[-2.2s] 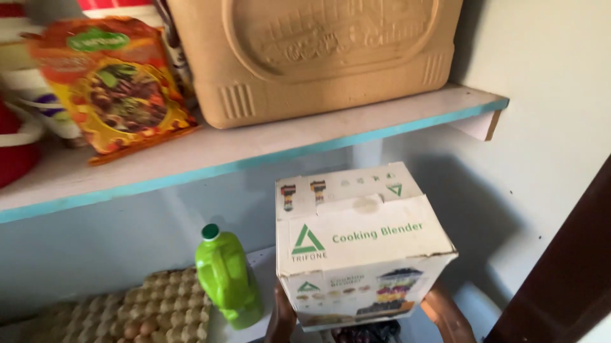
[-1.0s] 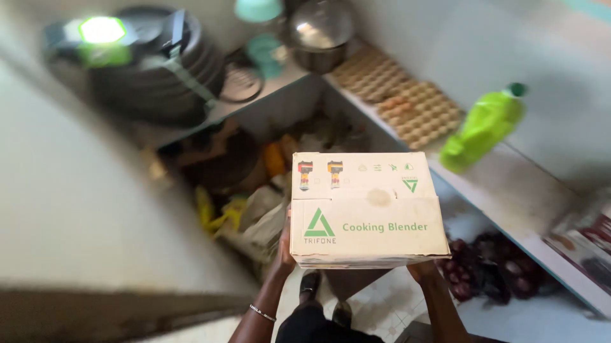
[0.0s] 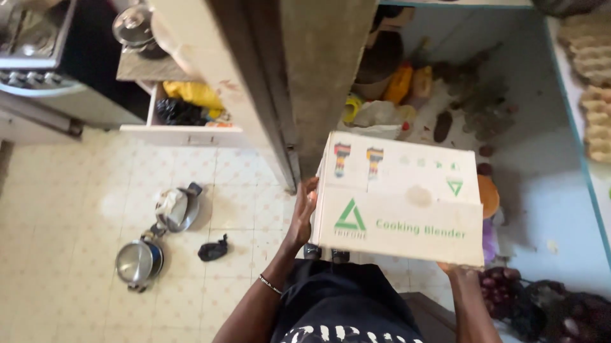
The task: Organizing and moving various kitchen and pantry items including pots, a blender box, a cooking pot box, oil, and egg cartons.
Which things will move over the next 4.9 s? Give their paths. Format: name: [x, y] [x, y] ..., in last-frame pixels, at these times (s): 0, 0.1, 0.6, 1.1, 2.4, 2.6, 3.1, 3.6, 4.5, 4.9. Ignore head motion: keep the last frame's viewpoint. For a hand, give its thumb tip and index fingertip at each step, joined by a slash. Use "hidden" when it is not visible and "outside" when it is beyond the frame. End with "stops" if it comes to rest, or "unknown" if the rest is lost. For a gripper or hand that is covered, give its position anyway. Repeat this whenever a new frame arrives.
white blender box: [398, 200] [386, 205] [300, 223] [187, 216] [226, 202] [220, 202] [206, 206] [206, 209] [206, 209] hidden
left hand: [313, 196]/[318, 180] [301, 201]/[310, 191] [223, 252]/[216, 234] [134, 281]/[115, 277] [192, 235]/[196, 231] [189, 233]/[194, 227] [183, 233]/[184, 231] [157, 234]/[159, 226] [292, 184]/[307, 163] [473, 181]/[480, 169]
right hand: [458, 226]/[444, 213] [450, 229]/[439, 212] [354, 217]/[349, 208] [233, 200]/[228, 197] [241, 183]/[241, 185] [234, 185]/[234, 186] [212, 185]/[213, 188] [185, 196]/[185, 193] [337, 174]/[330, 154] [533, 202]/[526, 180]

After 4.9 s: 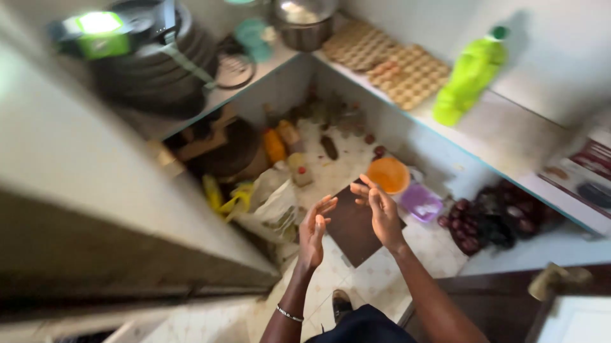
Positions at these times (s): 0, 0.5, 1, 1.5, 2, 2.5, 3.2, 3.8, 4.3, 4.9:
maroon cooking pot box: [582, 170] [582, 170] [582, 170] [582, 170] outside [591, 169] [543, 179] [514, 174] [445, 191] [403, 173]
left hand: [320, 216]/[327, 195] [419, 150]/[430, 144] [479, 134]/[492, 140] [552, 127]/[553, 127] [598, 137]/[595, 111] [566, 118]/[559, 110] [537, 101]/[543, 116] [505, 103]/[512, 114] [435, 120]/[446, 126] [368, 108]/[383, 108]
right hand: [372, 190]/[361, 176] [475, 161]/[469, 148] [548, 166]/[550, 158] [603, 168]/outside outside outside outside [589, 168]/[582, 163] [521, 183]/[518, 177] [467, 157]/[463, 149]

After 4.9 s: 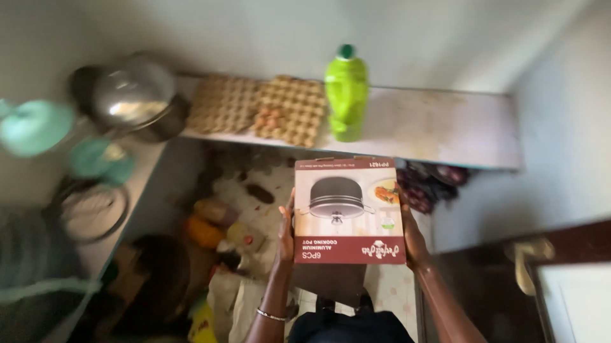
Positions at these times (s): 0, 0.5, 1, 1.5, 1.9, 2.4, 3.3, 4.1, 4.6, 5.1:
maroon cooking pot box: [347, 211] [297, 272] outside outside outside outside outside outside outside outside
left hand: [281, 208]/[294, 189] [232, 342]/[232, 304] outside outside outside outside outside outside outside outside
right hand: [405, 207]/[392, 189] [336, 237]/[318, 228] [310, 328]/[285, 315] outside outside outside outside outside outside outside

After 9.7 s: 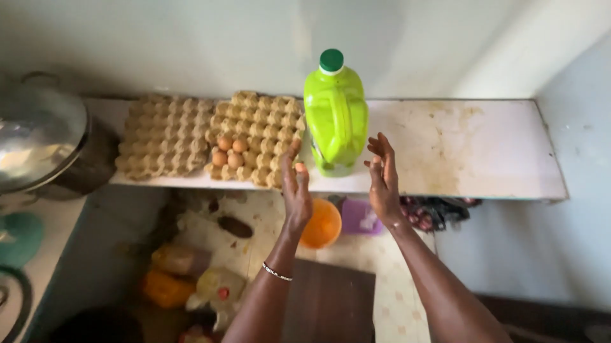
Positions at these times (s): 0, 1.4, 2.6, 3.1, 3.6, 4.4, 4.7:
green cooking oil jug: [335, 116] [313, 135] [370, 140] [361, 167] [329, 275] outside outside
left hand: [304, 169]/[297, 145] [311, 171]/[281, 145] [327, 161]/[334, 140] [324, 201]/[321, 172] [268, 312]/[284, 291] outside outside
right hand: [374, 162]/[379, 137] [355, 177]/[369, 143] [390, 159]/[392, 144] [390, 181]/[398, 166] [364, 286]/[361, 258] outside outside

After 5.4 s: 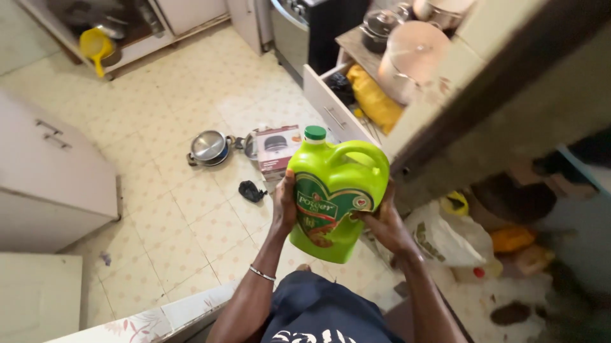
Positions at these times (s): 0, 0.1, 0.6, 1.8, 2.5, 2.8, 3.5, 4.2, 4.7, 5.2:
green cooking oil jug: [334, 197] [319, 182] [284, 156] [282, 188] [304, 198] [305, 196] [311, 189] stops
left hand: [286, 174]/[308, 177] [266, 159]/[289, 164] [235, 143]/[255, 146] [265, 178]/[259, 176] [296, 199]/[291, 189] [298, 197]/[294, 186] [299, 186]/[295, 179] [325, 134]/[327, 130] [418, 193]/[424, 191] [518, 335]/[525, 329]
right hand: [358, 212]/[381, 174] [337, 193]/[357, 148] [297, 117]/[301, 111] [284, 182]/[282, 176] [310, 198]/[308, 192] [314, 194]/[310, 188] [310, 183]/[310, 175] [335, 140]/[336, 132] [431, 210]/[437, 201] outside

